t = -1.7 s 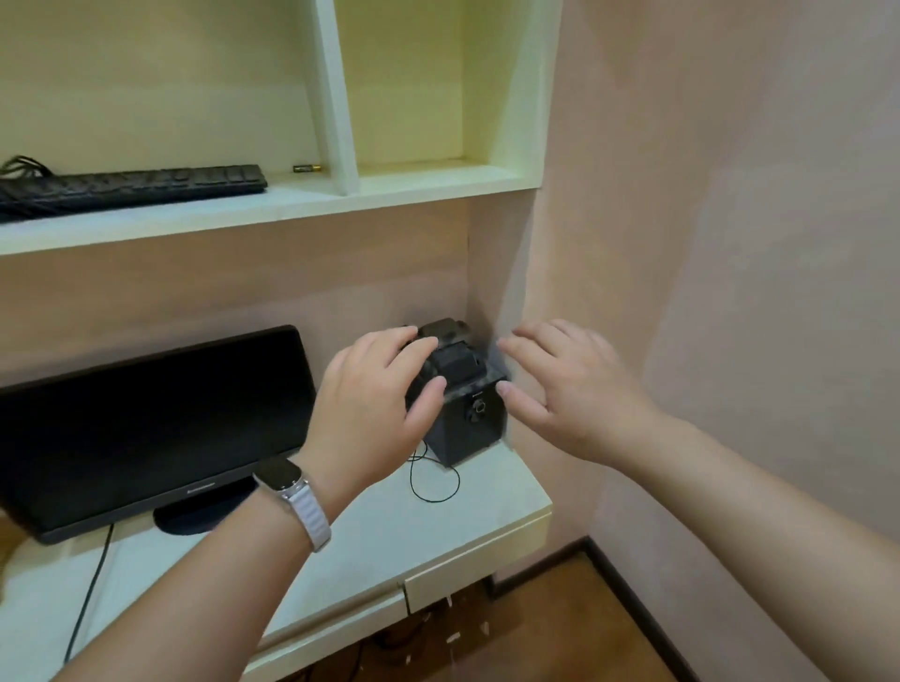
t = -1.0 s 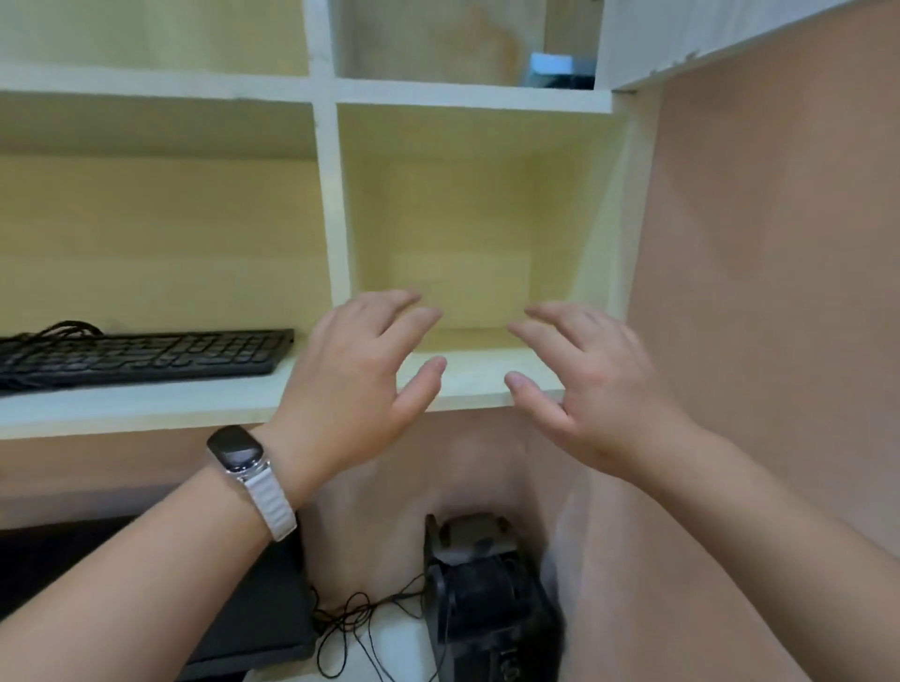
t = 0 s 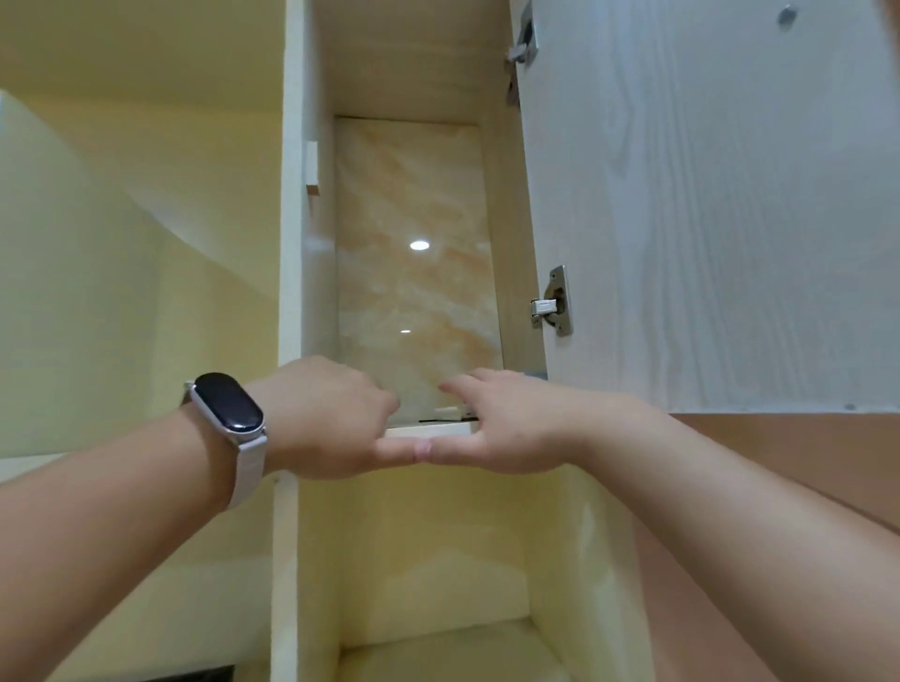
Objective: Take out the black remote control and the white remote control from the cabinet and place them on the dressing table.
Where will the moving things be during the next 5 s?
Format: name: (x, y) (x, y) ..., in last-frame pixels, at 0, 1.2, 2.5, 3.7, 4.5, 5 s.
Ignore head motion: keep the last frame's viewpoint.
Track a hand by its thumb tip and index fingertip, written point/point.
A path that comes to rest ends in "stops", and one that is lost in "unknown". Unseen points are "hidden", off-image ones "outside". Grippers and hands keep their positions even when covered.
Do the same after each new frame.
slim black remote control: hidden (356, 421) outside hidden hidden hidden
white remote control with black label: hidden (461, 412) outside hidden hidden hidden
left hand: (433, 462)/(371, 431) (373, 423)/(367, 423) outside unknown
right hand: (416, 450)/(439, 387) (468, 423)/(484, 405) outside unknown

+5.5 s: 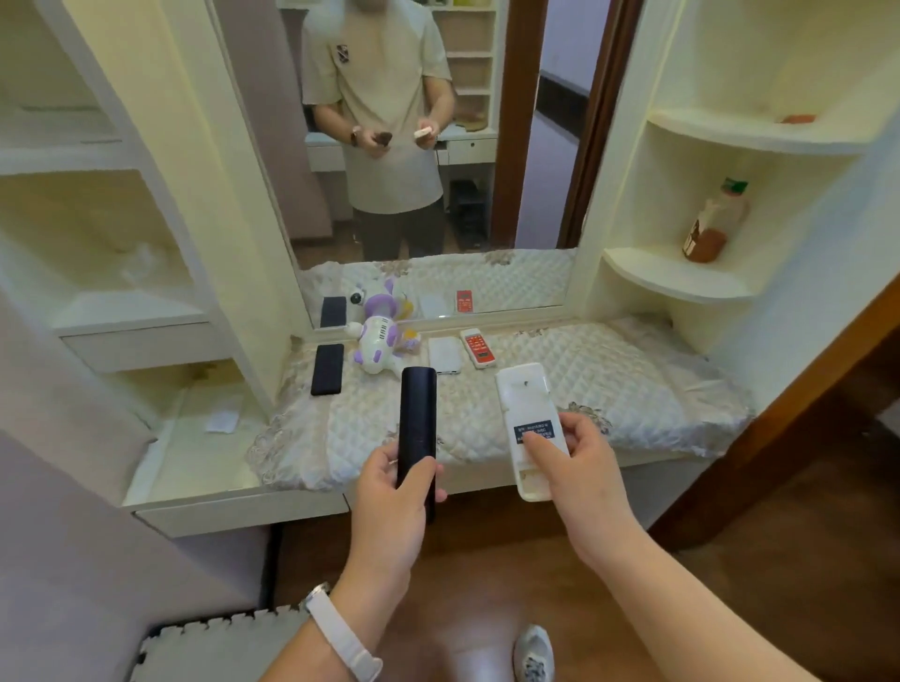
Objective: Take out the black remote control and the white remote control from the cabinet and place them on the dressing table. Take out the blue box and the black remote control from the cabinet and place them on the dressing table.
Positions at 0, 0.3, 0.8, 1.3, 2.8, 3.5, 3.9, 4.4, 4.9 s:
slim black remote control: (416, 440) (494, 365) (520, 334) (514, 326) (506, 344) (506, 344) (506, 344) hidden hidden
white remote control with black label: (532, 430) (574, 368) (591, 338) (572, 329) (530, 351) (530, 351) (530, 351) hidden hidden
left hand: (429, 455)/(420, 442) (509, 373)/(504, 365) (535, 337)/(530, 332) (523, 326)/(518, 322) (527, 337)/(512, 325) (508, 385)/(480, 379) (457, 599)/(411, 598) unknown
right hand: (525, 434)/(538, 419) (577, 362)/(586, 352) (598, 328)/(603, 321) (575, 318)/(578, 311) (557, 324)/(548, 317) (531, 349)/(505, 341) (475, 515)/(430, 505) outside unknown

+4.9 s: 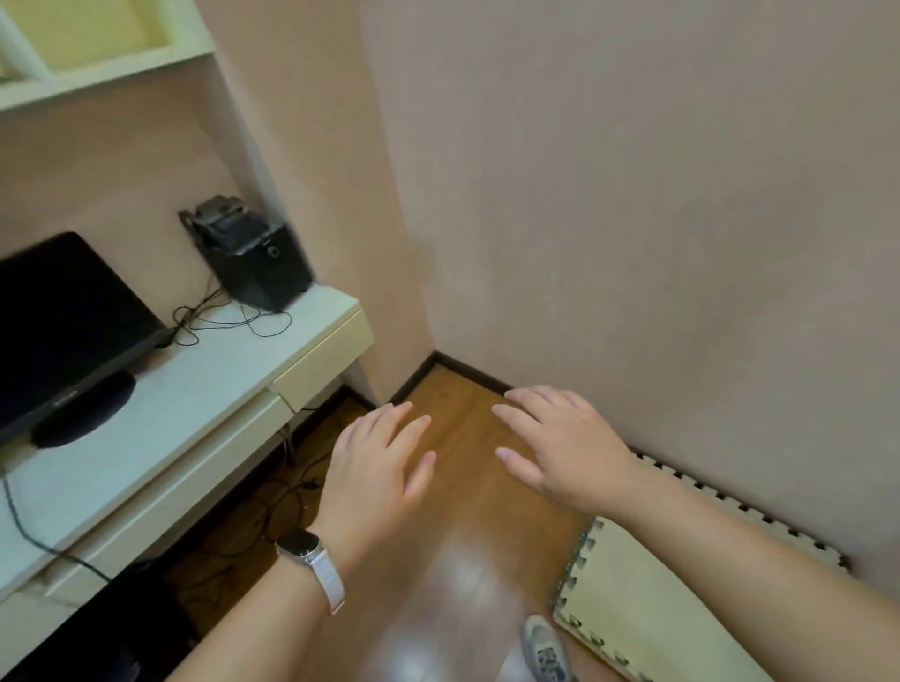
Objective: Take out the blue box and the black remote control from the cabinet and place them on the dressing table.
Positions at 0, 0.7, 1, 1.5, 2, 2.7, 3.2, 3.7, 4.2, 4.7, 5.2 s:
left hand: (427, 457)/(423, 424) (310, 330)/(299, 312) (237, 290)/(229, 275) (161, 244)/(154, 227) (137, 160)/(126, 143) outside outside outside outside outside outside
right hand: (501, 450)/(501, 414) (371, 302)/(364, 281) (297, 262)/(296, 242) (208, 213)/(211, 196) (178, 125)/(179, 113) outside outside outside outside outside outside

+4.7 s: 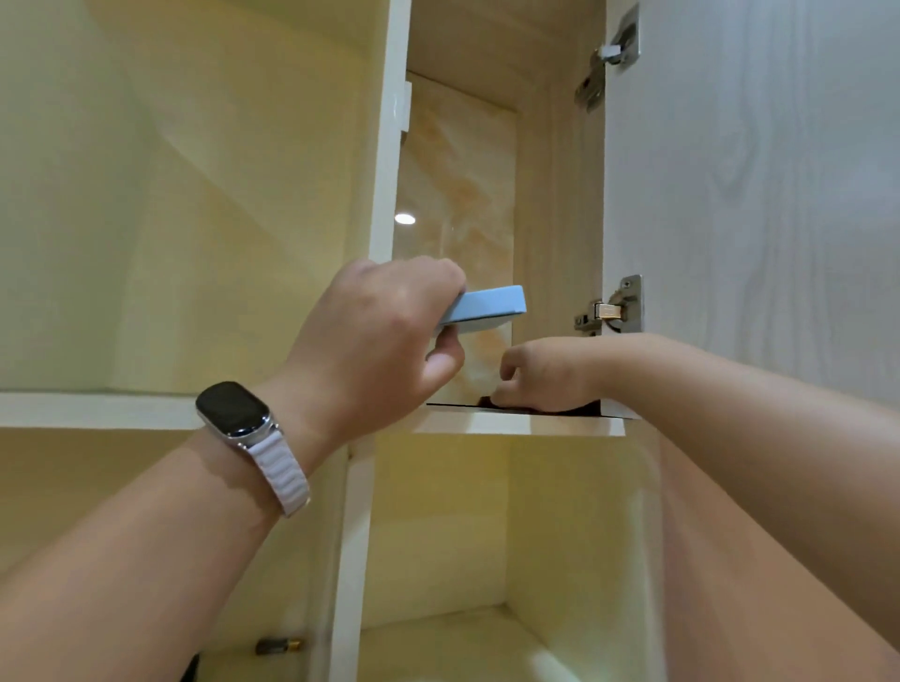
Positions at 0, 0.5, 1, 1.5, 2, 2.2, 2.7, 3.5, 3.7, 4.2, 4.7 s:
light blue box: (478, 307) (479, 309) (476, 301) (604, 489) outside outside hidden hidden hidden hidden hidden
wide glossy black remote control: (541, 406) (502, 394) (553, 386) (710, 618) outside outside hidden hidden hidden hidden hidden
left hand: (443, 325)/(441, 305) (437, 323)/(437, 305) (440, 344)/(427, 322) (534, 526)/(525, 503) outside outside unknown
right hand: (491, 396)/(513, 394) (505, 395)/(527, 404) (599, 411)/(605, 417) (711, 681)/outside outside outside unknown

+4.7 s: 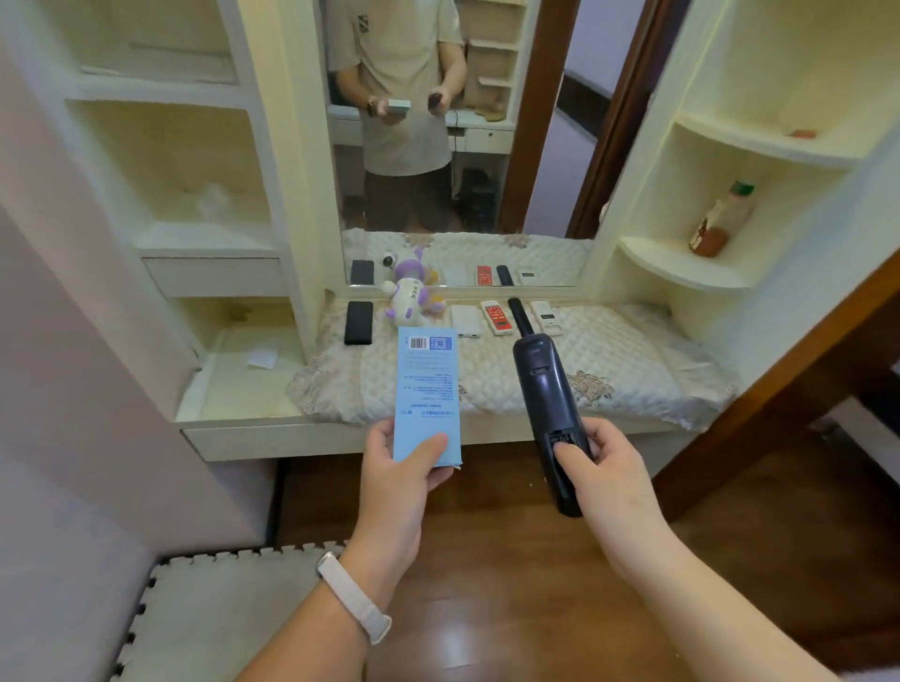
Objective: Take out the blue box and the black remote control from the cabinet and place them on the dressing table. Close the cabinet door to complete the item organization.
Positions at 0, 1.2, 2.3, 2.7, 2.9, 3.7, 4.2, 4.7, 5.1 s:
light blue box: (427, 397) (487, 373) (504, 395) (496, 387) (493, 378) (492, 353) (492, 353) hidden hidden
wide glossy black remote control: (553, 422) (578, 350) (554, 370) (555, 365) (558, 357) (555, 345) (555, 345) hidden hidden
left hand: (438, 435)/(412, 417) (527, 350)/(514, 344) (520, 366)/(510, 358) (523, 357)/(508, 354) (529, 346)/(512, 343) (544, 351)/(521, 336) (542, 510)/(498, 503) outside unknown
right hand: (556, 439)/(553, 427) (587, 348)/(588, 342) (557, 367)/(560, 369) (561, 356)/(564, 356) (563, 341)/(562, 336) (559, 333)/(538, 325) (549, 441)/(505, 424) outside outside

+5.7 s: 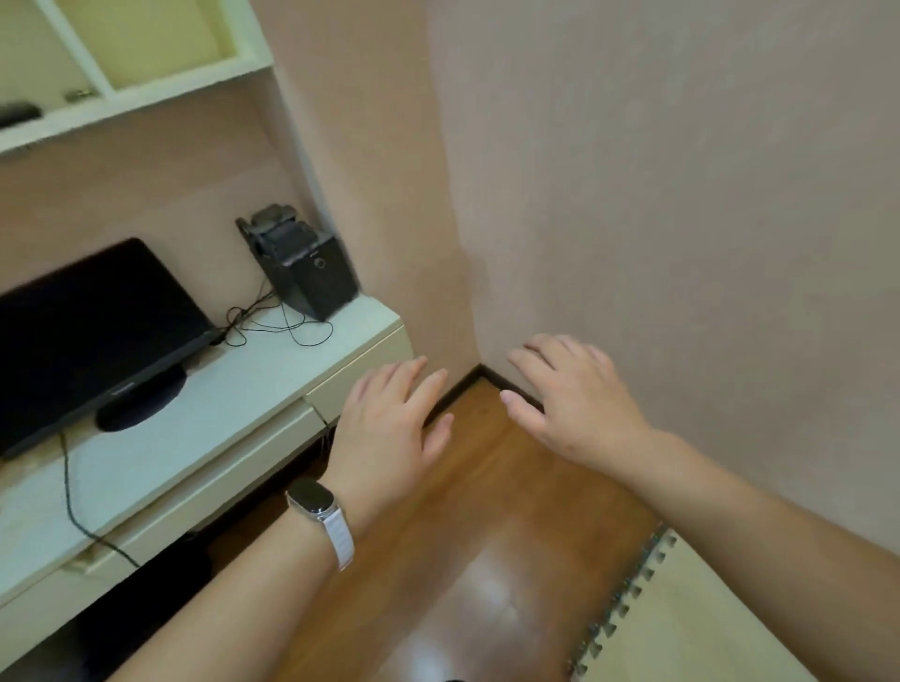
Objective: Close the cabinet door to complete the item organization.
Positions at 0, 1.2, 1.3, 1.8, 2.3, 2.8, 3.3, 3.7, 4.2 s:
left hand: (442, 418)/(432, 377) (253, 123)/(242, 96) (238, 99)/(226, 73) outside outside outside outside outside outside
right hand: (508, 396)/(521, 366) (324, 92)/(342, 79) (319, 69)/(332, 53) outside outside outside outside outside outside

